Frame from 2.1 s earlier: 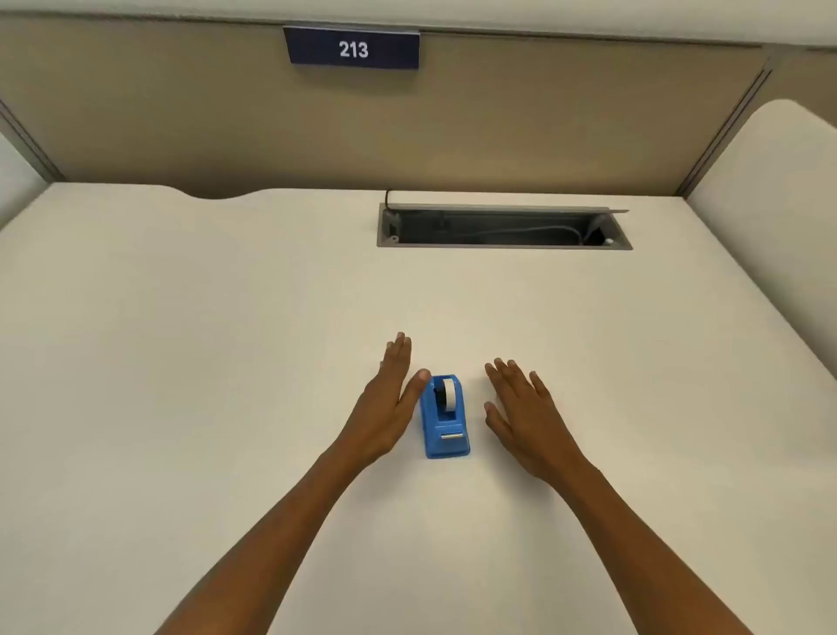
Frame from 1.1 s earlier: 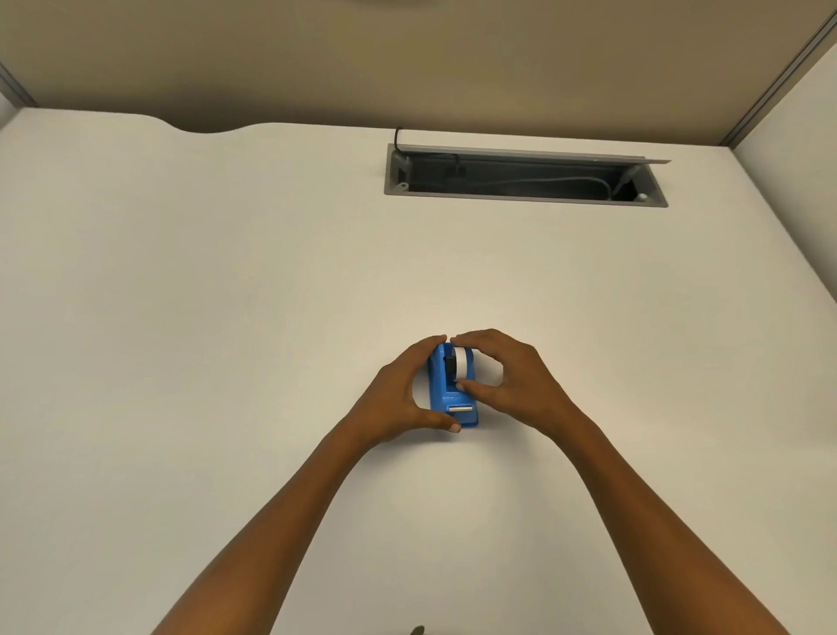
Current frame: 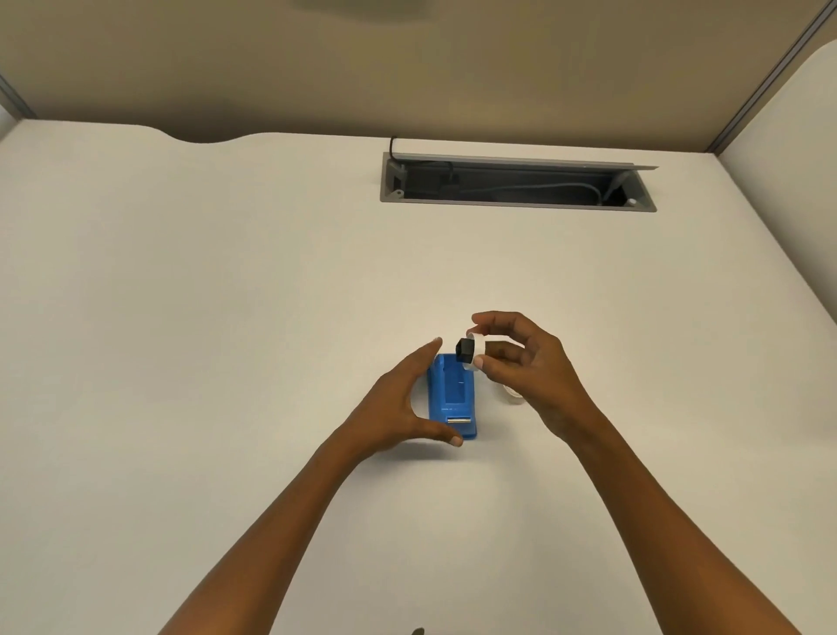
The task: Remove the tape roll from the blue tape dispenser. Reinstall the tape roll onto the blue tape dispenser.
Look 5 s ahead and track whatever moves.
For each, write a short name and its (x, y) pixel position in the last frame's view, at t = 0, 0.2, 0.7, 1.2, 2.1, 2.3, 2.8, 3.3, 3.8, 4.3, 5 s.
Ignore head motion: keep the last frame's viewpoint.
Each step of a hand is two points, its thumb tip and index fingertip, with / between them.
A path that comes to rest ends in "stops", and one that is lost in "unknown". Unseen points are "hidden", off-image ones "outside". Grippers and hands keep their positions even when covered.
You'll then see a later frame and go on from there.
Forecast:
small white tape roll: (477, 350) (478, 350) (477, 354) (476, 353) (457, 305) (457, 308) stops
black tape spindle: (464, 350) (467, 352) (466, 355) (466, 355) (450, 360) (446, 359) (442, 358) (451, 372) (468, 381) (470, 386) (457, 411)
larger clear tape roll: (515, 395) (515, 395) (515, 395) (515, 395) (515, 395) (515, 395) (515, 395) (512, 409) (504, 388) (484, 390) (465, 413)
left hand: (465, 435)/(443, 338) (466, 385)/(458, 327) (464, 361)/(465, 338) (459, 359)/(459, 338) (444, 363)/(445, 342) (440, 360)/(441, 340) (435, 361)/(436, 340) (444, 375)/(445, 353) (463, 387)/(461, 362) (466, 391)/(464, 365) (457, 418)/(461, 392)
right hand: (473, 363)/(474, 323) (481, 353)/(475, 327) (475, 367)/(473, 336) (477, 374)/(482, 321) (447, 317)/(462, 289) (449, 322)/(462, 288) (500, 350)/(481, 337) (502, 427)/(482, 385) (501, 403)/(501, 356) (479, 404)/(477, 354) (467, 430)/(462, 385)

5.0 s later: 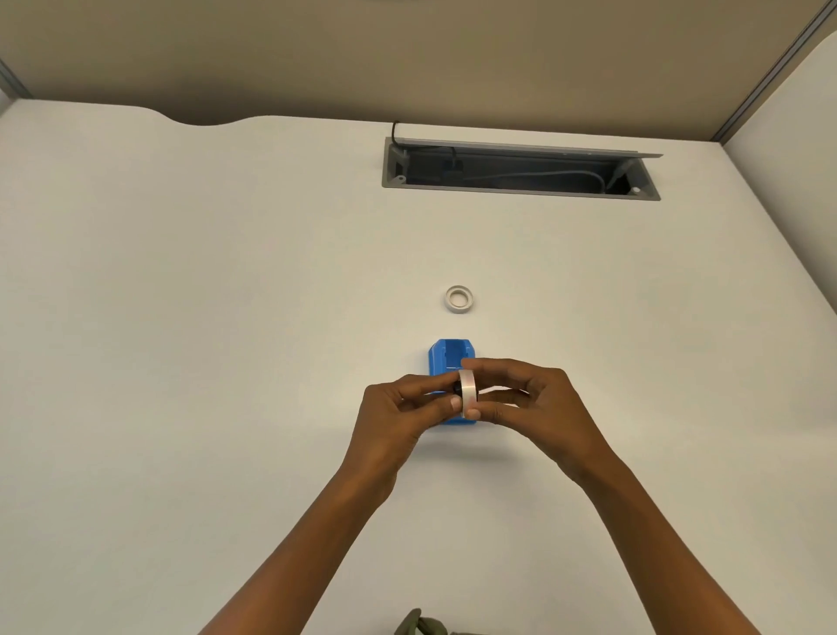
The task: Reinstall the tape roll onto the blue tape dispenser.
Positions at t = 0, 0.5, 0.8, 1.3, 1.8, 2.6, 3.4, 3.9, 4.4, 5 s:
black tape spindle: (459, 393) (456, 352) (451, 354) stops
larger clear tape roll: (468, 393) (467, 349) (462, 351) (460, 354) stops
left hand: (459, 401)/(463, 375) (443, 366)/(430, 328) (440, 373)/(430, 345) (453, 378)/(449, 334) (460, 376)/(456, 335) (458, 373)/(447, 323) (456, 370)/(454, 335) (453, 364)/(451, 333) (454, 368)/(449, 333) (459, 367)/(449, 323)
right hand: (468, 412)/(463, 368) (459, 368)/(463, 324) (456, 366)/(457, 325) (455, 363)/(455, 329) (467, 356)/(465, 333) (467, 361)/(455, 331) (458, 356)/(456, 339) (473, 345)/(464, 336) (463, 369)/(454, 337) (458, 351)/(452, 333)

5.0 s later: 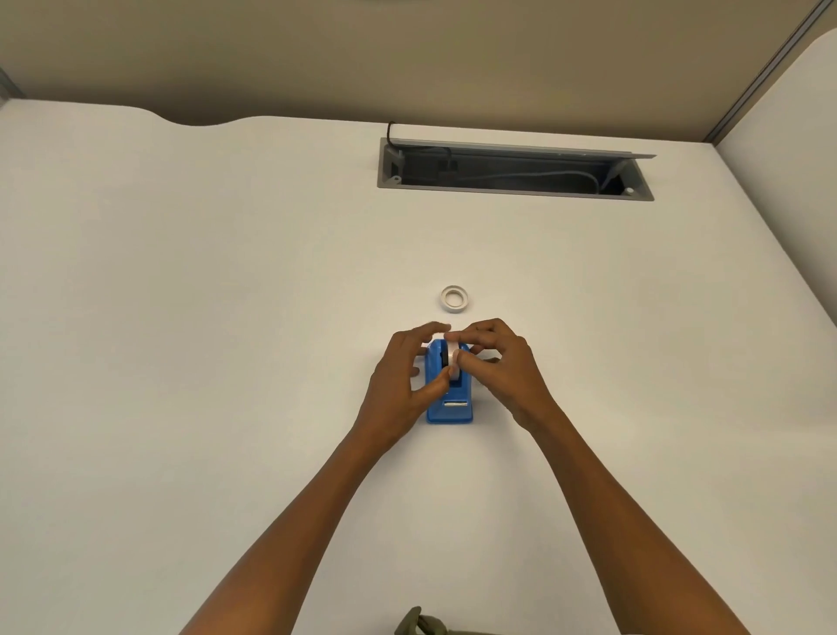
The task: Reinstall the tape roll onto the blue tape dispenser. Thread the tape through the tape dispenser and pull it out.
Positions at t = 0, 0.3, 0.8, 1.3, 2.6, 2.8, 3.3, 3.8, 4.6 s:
right hand: (454, 351)/(448, 333) (455, 340)/(449, 328) (473, 367)/(454, 341) (452, 362)/(454, 336) (449, 355)/(452, 337) (451, 351)/(453, 337) (451, 358)/(452, 336) (448, 350)/(446, 337) (456, 360)/(452, 347)

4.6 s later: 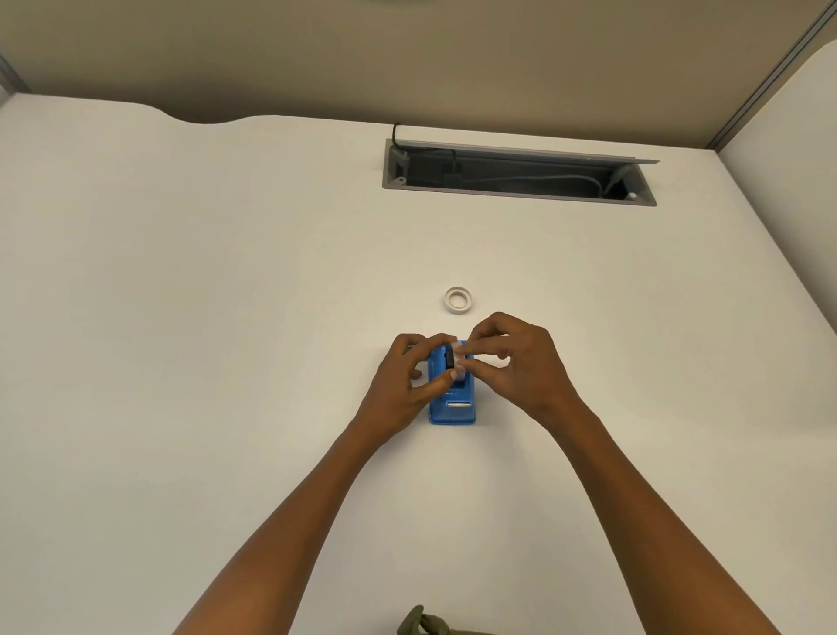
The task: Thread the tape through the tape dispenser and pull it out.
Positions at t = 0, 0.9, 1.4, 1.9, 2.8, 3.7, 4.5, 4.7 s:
right hand: (460, 361)/(456, 348) (459, 353)/(457, 350) (451, 374)/(451, 348) (455, 370)/(457, 352) (455, 354)/(454, 349) (457, 360)/(458, 358) (458, 377)/(462, 353) (461, 373)/(463, 352)

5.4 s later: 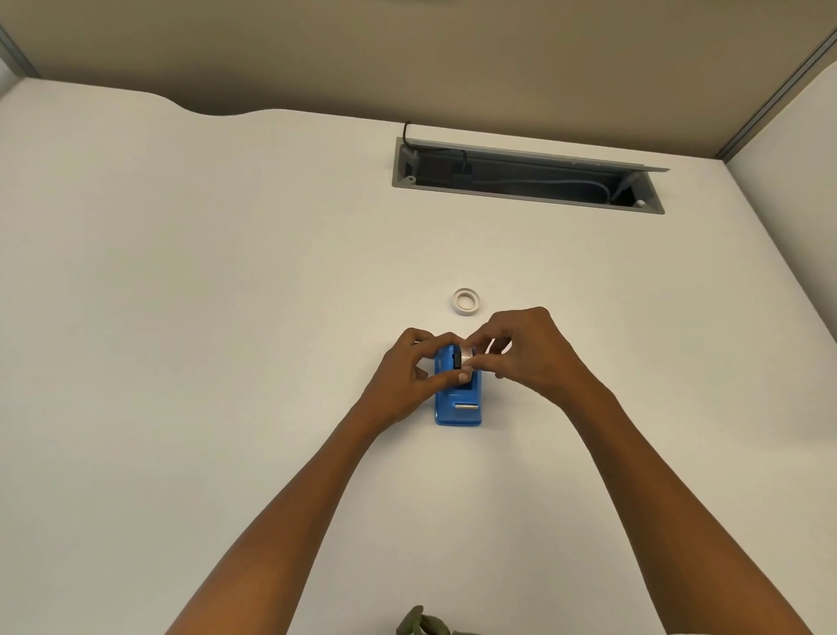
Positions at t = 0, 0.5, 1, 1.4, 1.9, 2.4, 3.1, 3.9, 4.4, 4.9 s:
left hand: (467, 369)/(464, 337) (467, 369)/(463, 336) (470, 372)/(463, 337) (477, 431)/(458, 321) (470, 430)/(452, 335) (469, 427)/(451, 334) (474, 426)/(449, 321) stops
right hand: (468, 361)/(467, 352) (469, 359)/(466, 359) (471, 351)/(473, 355) (480, 352)/(477, 359) (486, 376)/(486, 382) (492, 393)/(491, 398) (484, 397)/(489, 394) (479, 403)/(486, 406) (498, 426)/(479, 405) (502, 436)/(483, 410)

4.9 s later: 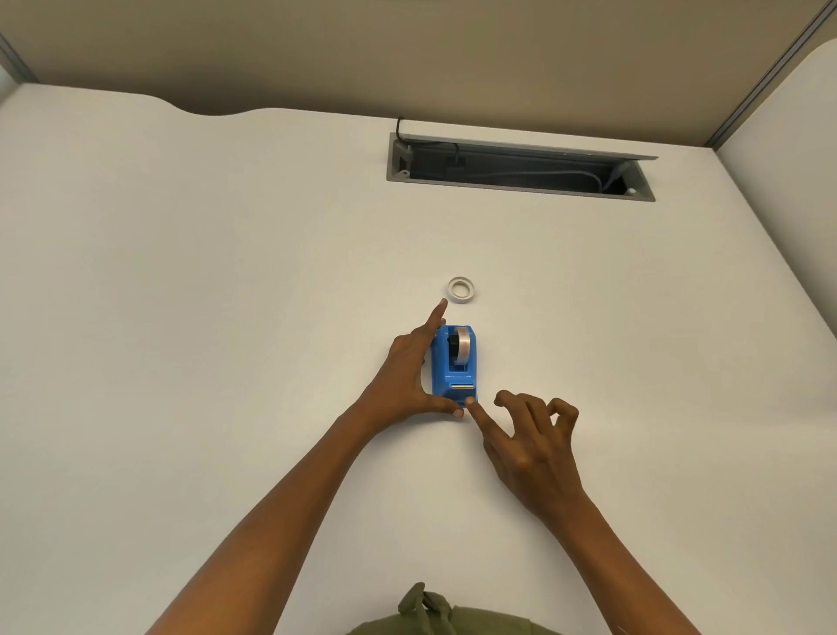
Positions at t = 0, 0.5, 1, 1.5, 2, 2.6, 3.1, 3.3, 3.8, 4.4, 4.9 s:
left hand: (471, 408)/(441, 304) (469, 411)/(460, 312) (468, 408)/(464, 319) (467, 406)/(461, 316) (467, 406)/(461, 316) (467, 406)/(462, 317) (467, 404)/(462, 322) (467, 403)/(461, 327) (471, 408)/(471, 330) (463, 397)/(470, 373) (458, 401)/(467, 371)
right hand: (498, 416)/(478, 392) (480, 365)/(480, 370) (453, 365)/(468, 368) (472, 363)/(475, 364) (485, 363)/(478, 369) (481, 365)/(479, 366) (486, 367)/(481, 369) (483, 371)/(479, 369) (475, 384)/(475, 370) (468, 402)/(471, 374) (445, 444)/(473, 390)

